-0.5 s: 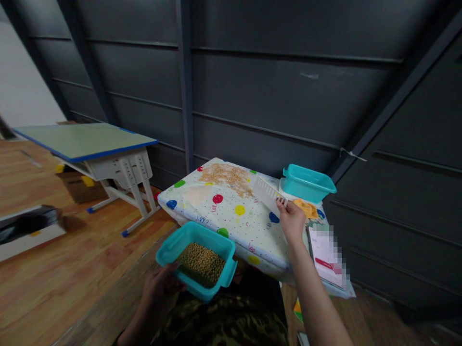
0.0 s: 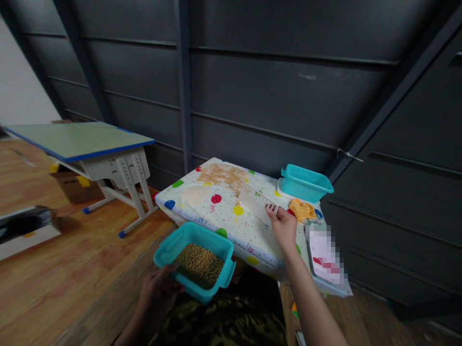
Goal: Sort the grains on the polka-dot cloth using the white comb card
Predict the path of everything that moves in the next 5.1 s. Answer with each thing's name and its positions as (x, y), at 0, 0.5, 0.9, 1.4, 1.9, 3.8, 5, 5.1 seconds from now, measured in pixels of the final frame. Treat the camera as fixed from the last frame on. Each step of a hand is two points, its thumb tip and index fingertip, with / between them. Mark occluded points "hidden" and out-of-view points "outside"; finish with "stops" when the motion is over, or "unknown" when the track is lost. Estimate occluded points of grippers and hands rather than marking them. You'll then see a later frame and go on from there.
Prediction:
white slotted comb card: (257, 205) (250, 210) (247, 216) (236, 227) (243, 204) (250, 198) (240, 203) (242, 204)
right hand: (265, 204)/(269, 217) (259, 212)/(268, 231) (257, 218)/(260, 234) (249, 230)/(251, 243) (252, 206)/(261, 221) (260, 198)/(264, 209) (251, 204)/(257, 214) (252, 205)/(258, 216)

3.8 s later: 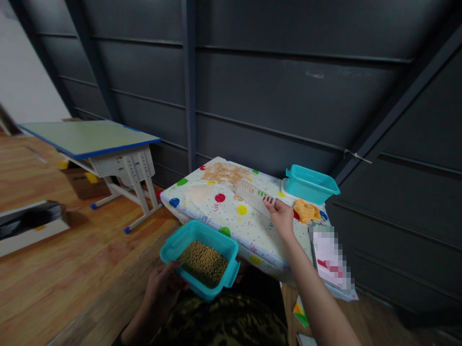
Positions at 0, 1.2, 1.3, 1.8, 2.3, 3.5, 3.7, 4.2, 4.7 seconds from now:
white slotted comb card: (254, 198) (244, 202) (245, 203) (256, 216) (254, 220) (247, 219) (248, 219) (242, 210) (255, 202)
left hand: (186, 257)/(174, 274) (186, 259)/(175, 271) (185, 258)/(175, 274) (188, 261)/(181, 271) stops
right hand: (263, 198)/(268, 210) (254, 203)/(261, 214) (256, 205)/(262, 216) (268, 220)/(270, 233) (265, 224)/(265, 236) (258, 224)/(267, 241) (260, 225)/(265, 239) (252, 211)/(258, 227) (264, 207)/(268, 223)

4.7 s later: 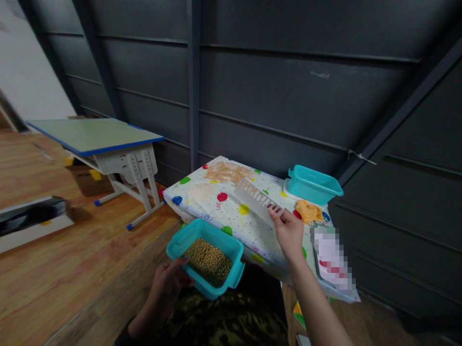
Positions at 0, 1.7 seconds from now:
white slotted comb card: (258, 202) (242, 180)
right hand: (266, 206)/(270, 223) (247, 178)/(257, 192)

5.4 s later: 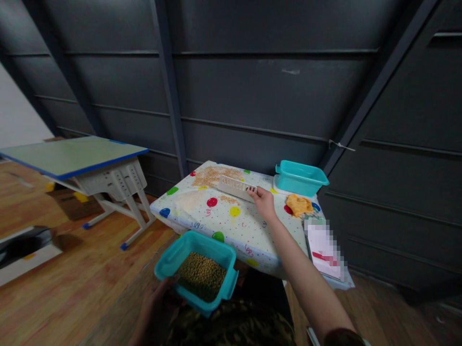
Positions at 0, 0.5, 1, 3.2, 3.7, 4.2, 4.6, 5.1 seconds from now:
white slotted comb card: (236, 188) (235, 192) (249, 193) (249, 226) (243, 231) (245, 215) (242, 221) (242, 231)
right hand: (243, 188)/(254, 199) (242, 191)/(251, 200) (258, 194)/(263, 207) (261, 232)/(257, 235) (257, 237)/(252, 239) (253, 218)/(253, 226) (253, 226)/(252, 230) (254, 236)/(250, 237)

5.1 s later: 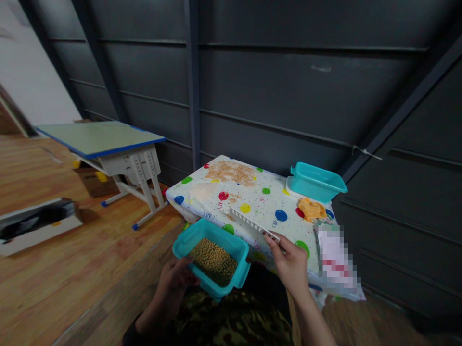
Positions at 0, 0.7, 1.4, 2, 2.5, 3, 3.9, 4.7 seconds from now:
white slotted comb card: (253, 227) (249, 210) (243, 221) (248, 199) (247, 204) (247, 209) (246, 212) (238, 199)
right hand: (265, 234)/(260, 234) (259, 214)/(257, 223) (256, 224)/(253, 230) (257, 202)/(258, 216) (255, 206)/(260, 223) (256, 212)/(258, 226) (257, 216)/(262, 232) (248, 199)/(256, 213)

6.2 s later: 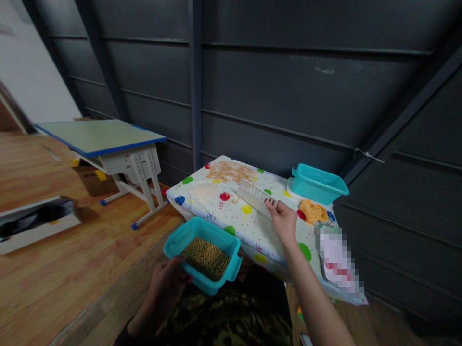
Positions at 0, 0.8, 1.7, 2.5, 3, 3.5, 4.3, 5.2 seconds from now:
white slotted comb card: (256, 198) (257, 200) (246, 193) (244, 199) (257, 209) (256, 210) (257, 218) (253, 211)
right hand: (265, 198)/(272, 214) (267, 201)/(271, 213) (253, 192)/(261, 206) (252, 199)/(258, 208) (268, 208)/(268, 215) (266, 208)/(265, 214) (268, 218)/(271, 231) (264, 214)/(267, 230)

